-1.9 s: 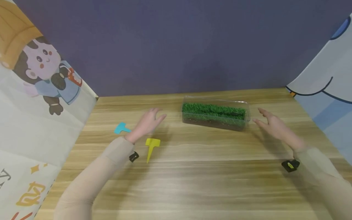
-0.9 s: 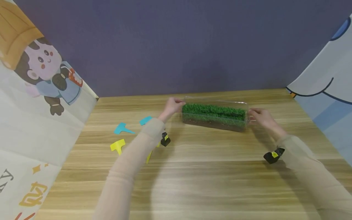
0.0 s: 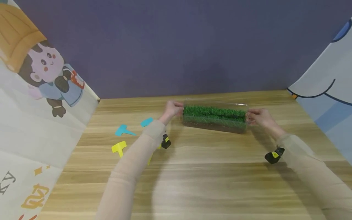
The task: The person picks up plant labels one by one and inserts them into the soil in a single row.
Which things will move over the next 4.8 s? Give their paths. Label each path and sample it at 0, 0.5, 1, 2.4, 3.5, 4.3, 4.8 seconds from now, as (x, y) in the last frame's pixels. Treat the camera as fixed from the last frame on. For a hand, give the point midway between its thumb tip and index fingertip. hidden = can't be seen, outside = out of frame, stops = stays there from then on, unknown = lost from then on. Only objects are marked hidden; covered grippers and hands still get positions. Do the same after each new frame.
clear planter box with grass: (215, 116) (211, 119) (207, 123) (200, 132) (199, 135) stops
left hand: (186, 106) (179, 111) (175, 117) (166, 129) (164, 132) (160, 134) (157, 138)
right hand: (250, 112) (247, 113) (243, 116) (237, 124) stops

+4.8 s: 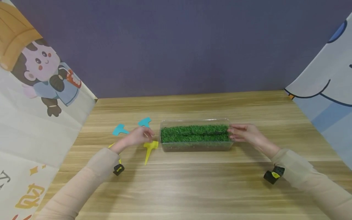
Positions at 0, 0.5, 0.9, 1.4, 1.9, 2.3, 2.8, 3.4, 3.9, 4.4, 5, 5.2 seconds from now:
yellow T-shaped plant label: (150, 148) (150, 148) (150, 148) (150, 148) (150, 147) (148, 146) (148, 145) (147, 136) (159, 125) (173, 119) (195, 117) (201, 117)
left hand: (153, 139) (153, 146) (153, 148) (154, 148) (153, 146) (150, 143) (150, 140) (149, 131) (160, 120) (175, 114) (198, 113) (205, 114)

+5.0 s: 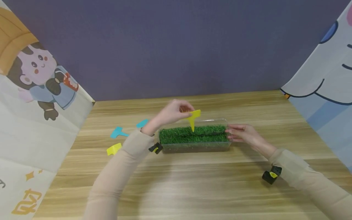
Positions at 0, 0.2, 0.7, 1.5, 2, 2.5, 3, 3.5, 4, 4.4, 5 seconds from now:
yellow T-shaped plant label: (192, 118) (198, 118) (210, 116) (219, 122) (219, 123) (218, 124) (219, 124) (219, 125) (218, 129) stops
left hand: (195, 114) (201, 115) (214, 113) (223, 119) (223, 121) (222, 123) (222, 122) (223, 122) (223, 126) stops

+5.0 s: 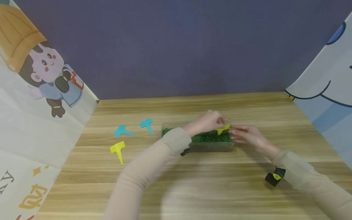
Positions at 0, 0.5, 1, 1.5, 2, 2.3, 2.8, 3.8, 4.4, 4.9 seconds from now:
yellow T-shaped plant label: (221, 129) (224, 119) stops
left hand: (228, 127) (219, 122) (198, 120) (181, 117) (165, 113) (156, 113) (151, 113) (154, 115) stops
right hand: (235, 128) (235, 128) (235, 129) (234, 128) (234, 129) (234, 128) (235, 126) (236, 114) stops

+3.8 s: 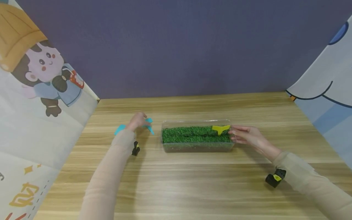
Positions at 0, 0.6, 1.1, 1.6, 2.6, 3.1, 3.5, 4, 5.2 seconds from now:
blue T-shaped plant label: (148, 124) (148, 124) (149, 124) (148, 124) (148, 118) (150, 115) (152, 111) (159, 106) (188, 110)
left hand: (149, 121) (149, 124) (149, 124) (149, 125) (149, 113) (150, 110) (153, 106) (161, 100) (192, 106)

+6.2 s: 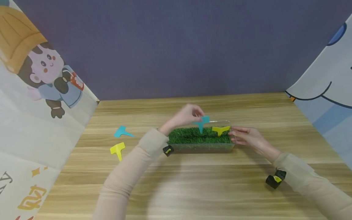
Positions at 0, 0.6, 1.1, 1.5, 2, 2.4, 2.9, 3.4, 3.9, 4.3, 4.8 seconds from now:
blue T-shaped plant label: (201, 123) (205, 128) stops
left hand: (205, 119) (209, 125) (209, 126) (208, 127) (208, 128) (208, 129) (208, 129) (208, 130) (210, 129) (205, 125) (190, 120)

